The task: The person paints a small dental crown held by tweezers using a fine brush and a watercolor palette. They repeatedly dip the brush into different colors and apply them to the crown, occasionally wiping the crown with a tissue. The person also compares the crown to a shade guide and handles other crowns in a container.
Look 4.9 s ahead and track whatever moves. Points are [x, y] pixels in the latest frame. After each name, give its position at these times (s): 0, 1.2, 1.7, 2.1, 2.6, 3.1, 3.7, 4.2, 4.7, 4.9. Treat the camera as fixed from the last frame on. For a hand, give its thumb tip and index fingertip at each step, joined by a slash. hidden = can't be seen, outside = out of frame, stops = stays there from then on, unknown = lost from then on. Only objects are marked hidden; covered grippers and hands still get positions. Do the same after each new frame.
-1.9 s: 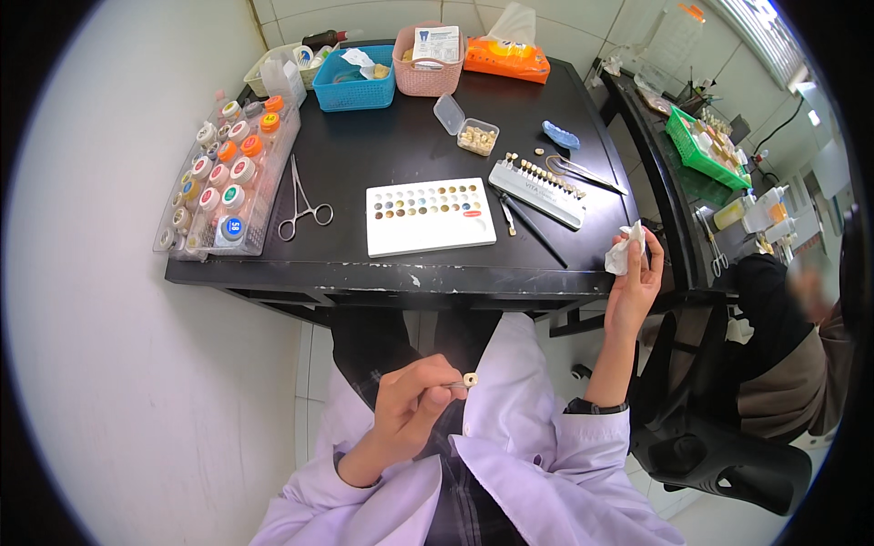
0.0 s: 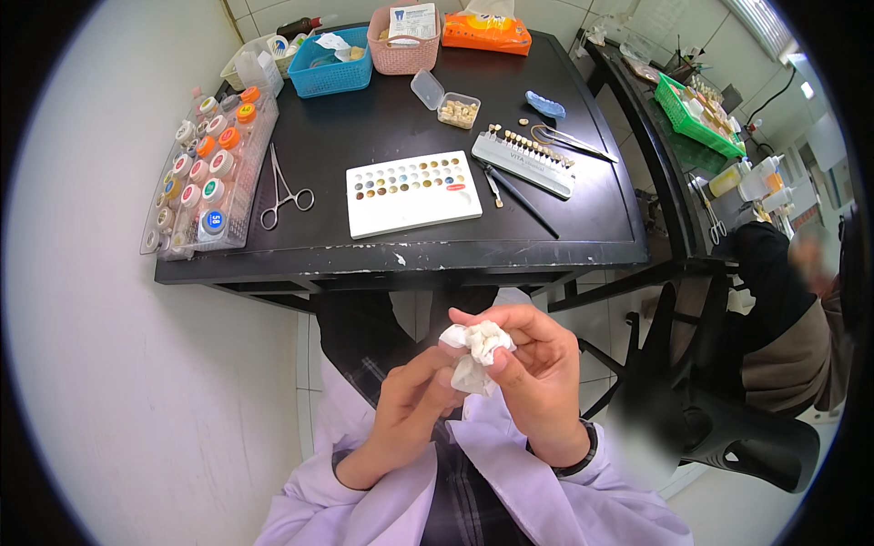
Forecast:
curved metal tweezers: hidden hidden hidden [450, 352] [452, 351] [455, 342] [455, 336] [440, 340] [449, 336] [444, 331]
crumpled white tissue: [477, 351] [462, 344] [473, 341] [470, 347] [491, 331] [490, 329] [480, 322] [470, 334] [477, 326] [472, 316]
left hand: [445, 375]/[471, 351] [434, 364]/[443, 402] [447, 367]/[471, 353] [444, 368]/[459, 351] [443, 359]/[445, 342] [446, 352]/[447, 324] [443, 349]/[446, 325] [441, 349]/[447, 345] [448, 346]/[454, 372] [445, 339]/[451, 363]
right hand: [493, 353]/[473, 316] [474, 347]/[467, 311] [471, 352]/[481, 313] [495, 338]/[469, 309] [493, 336]/[491, 304] [475, 326]/[488, 295] [493, 320]/[479, 293] [472, 334]/[466, 306] [473, 323]/[473, 296] [474, 312]/[469, 287]

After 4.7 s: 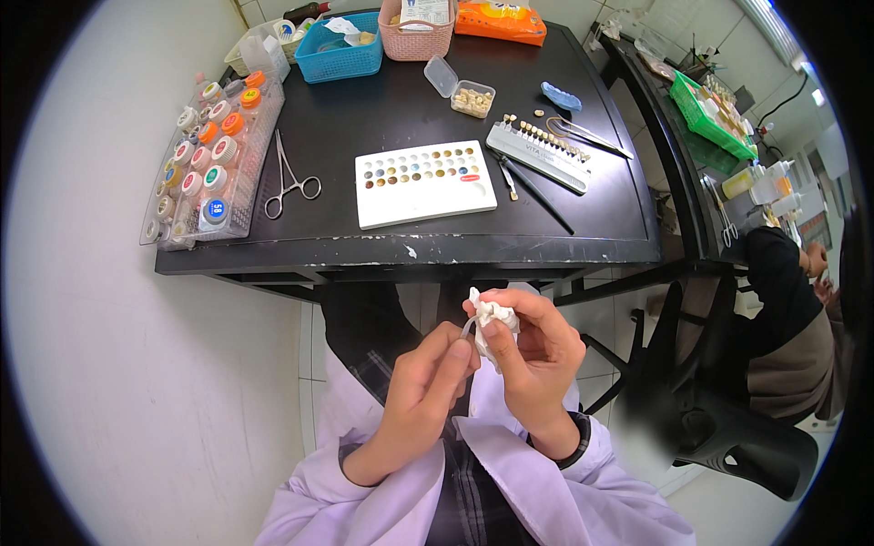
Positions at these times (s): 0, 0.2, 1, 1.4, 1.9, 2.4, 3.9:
curved metal tweezers: [463, 333] [458, 327] [429, 319] [435, 316] [425, 314] [417, 321] [423, 377]
crumpled white tissue: [493, 324] [488, 313] [509, 93] [552, 100] [551, 98] [489, 329] [493, 350]
left hand: [462, 344]/[467, 370] [459, 336]/[463, 361] [427, 333]/[434, 357] [429, 328]/[436, 354] [422, 326]/[430, 353] [471, 346]/[465, 313] [478, 363]/[469, 342]
right hand: [489, 321]/[490, 292] [491, 309]/[485, 283] [504, 74]/[509, 72] [549, 105]/[548, 95] [551, 107]/[551, 95] [479, 341]/[486, 314] [496, 345]/[488, 330]

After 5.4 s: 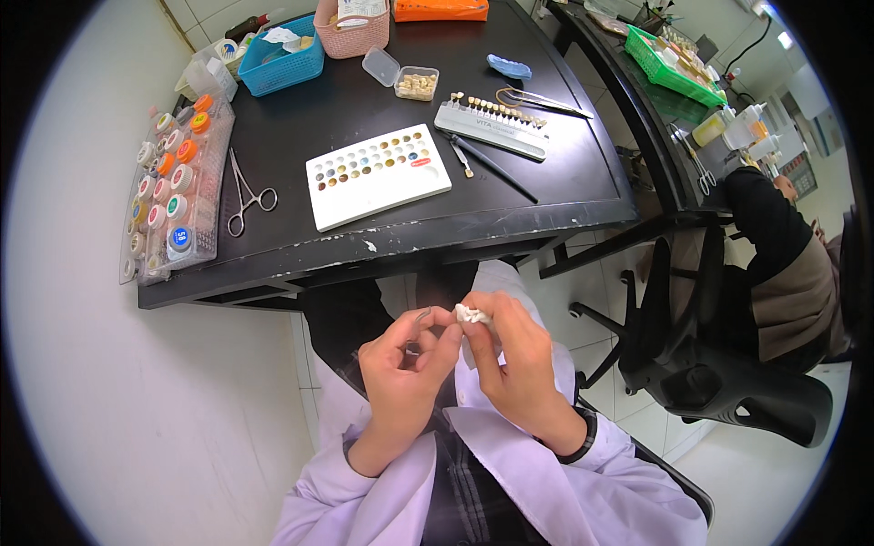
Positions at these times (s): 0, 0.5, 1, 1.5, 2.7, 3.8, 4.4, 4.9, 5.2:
curved metal tweezers: [415, 339] [414, 322] [415, 317] [423, 326] [431, 347] [414, 326] [411, 329] [422, 334] [414, 333]
crumpled white tissue: [471, 321] [478, 321] [494, 326] [482, 331] [480, 324] [483, 328] [476, 333] [476, 343] [484, 336]
left hand: [454, 327]/[449, 318] [462, 322]/[458, 314] [462, 322]/[462, 317] [462, 328]/[466, 320] [470, 341]/[467, 335] [450, 330]/[457, 329] [454, 334]/[457, 328] [450, 327]/[458, 328] [449, 325]/[458, 323]
right hand: [466, 328]/[466, 308] [479, 315]/[465, 303] [494, 318]/[481, 296] [476, 332]/[469, 316] [480, 328]/[477, 317] [479, 326]/[472, 305] [467, 330]/[462, 318] [464, 336]/[455, 313] [475, 321]/[468, 291]

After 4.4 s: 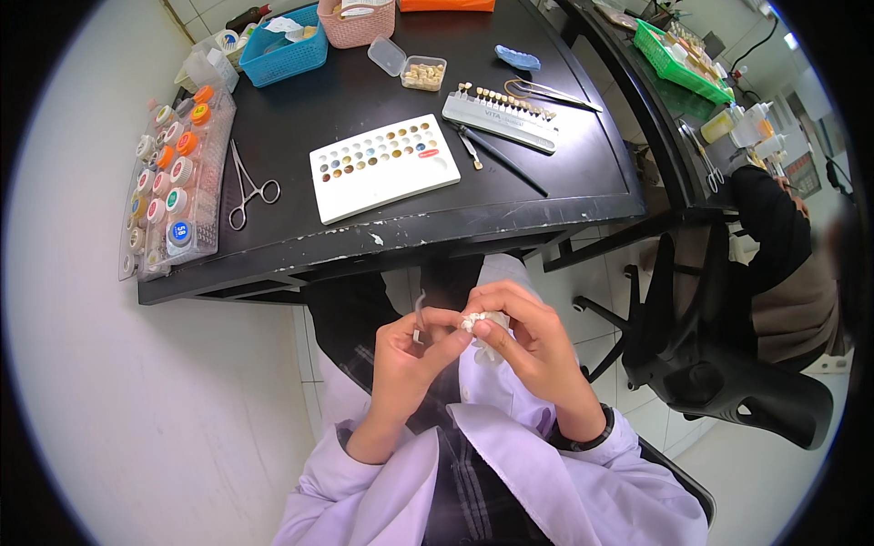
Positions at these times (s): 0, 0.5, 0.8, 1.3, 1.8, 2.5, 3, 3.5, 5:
curved metal tweezers: [419, 325] [431, 330] [422, 329] [419, 318] [421, 320] [431, 334] [441, 325] [369, 338] hidden
crumpled white tissue: [486, 329] [487, 342] [495, 335] [486, 335] [481, 334] [495, 338] [499, 325] [446, 65] [454, 11]
left hand: [463, 330]/[467, 323] [459, 323]/[467, 323] [459, 321]/[467, 319] [456, 323]/[464, 321] [455, 321]/[463, 328] [465, 325]/[475, 334] [469, 328]/[475, 342] [396, 336]/[410, 341] [342, 25]/[356, 48]
right hand: [478, 327]/[473, 314] [474, 332]/[465, 309] [485, 317]/[479, 286] [459, 328]/[471, 313] [480, 333]/[470, 310] [498, 305]/[480, 297] [499, 298]/[489, 288] [442, 56]/[444, 52] [466, 28]/[453, 25]

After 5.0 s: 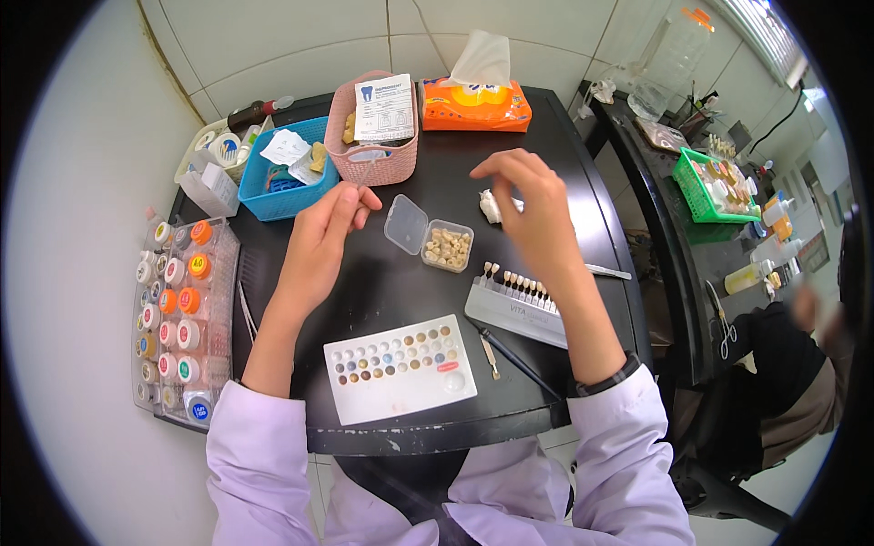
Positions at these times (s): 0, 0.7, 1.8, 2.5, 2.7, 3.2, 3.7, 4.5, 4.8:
curved metal tweezers: hidden [381, 205] [376, 206] [375, 206] [372, 205] [374, 206] [375, 207] [391, 216] [412, 242]
left hand: [352, 189]/[369, 214] [374, 213]/[369, 219] [375, 218]/[369, 221] [373, 216]/[367, 221] [371, 215]/[366, 222] [372, 215]/[367, 221] [374, 217]/[367, 222] [391, 226]/[386, 227] [405, 252]/[397, 245]
right hand: [500, 190]/[485, 186] [456, 253]/[451, 245] [476, 248]/[455, 244] [473, 250]/[450, 247] [471, 250]/[451, 245] [474, 251]/[460, 252] [473, 253]/[453, 249] [443, 255]/[446, 246] [441, 251]/[447, 245]

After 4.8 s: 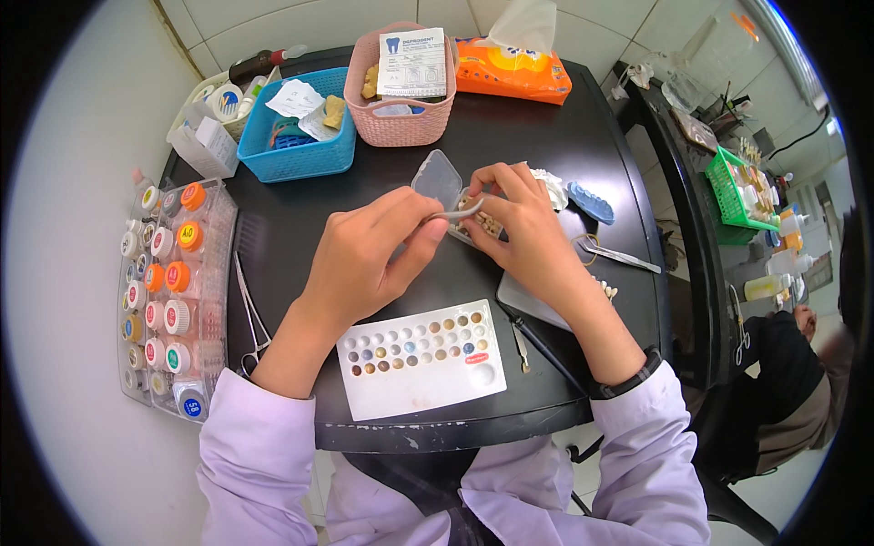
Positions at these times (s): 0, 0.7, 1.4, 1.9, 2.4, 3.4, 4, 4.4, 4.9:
curved metal tweezers: [448, 216] [457, 228] [394, 220] [386, 224] [381, 224] [417, 216] [465, 216] [471, 222] [465, 217]
ivory molar crown with a hole: hidden [479, 193] [479, 269] [466, 283] [460, 276] [499, 185] [531, 160] [516, 176] [519, 180]
left hand: [440, 227]/[429, 218] [455, 252]/[449, 245] [458, 274]/[453, 266] [446, 289]/[445, 278] [436, 291]/[429, 273] [407, 182]/[443, 229] [468, 243]/[466, 260] [474, 246]/[461, 260] [454, 237]/[443, 239]
right hand: [472, 227]/[478, 220] [489, 206]/[497, 191] [470, 273]/[486, 243] [462, 295]/[459, 262] [468, 290]/[448, 251] [521, 193]/[476, 177] [546, 172]/[511, 151] [523, 190]/[503, 162] [521, 197]/[509, 168]

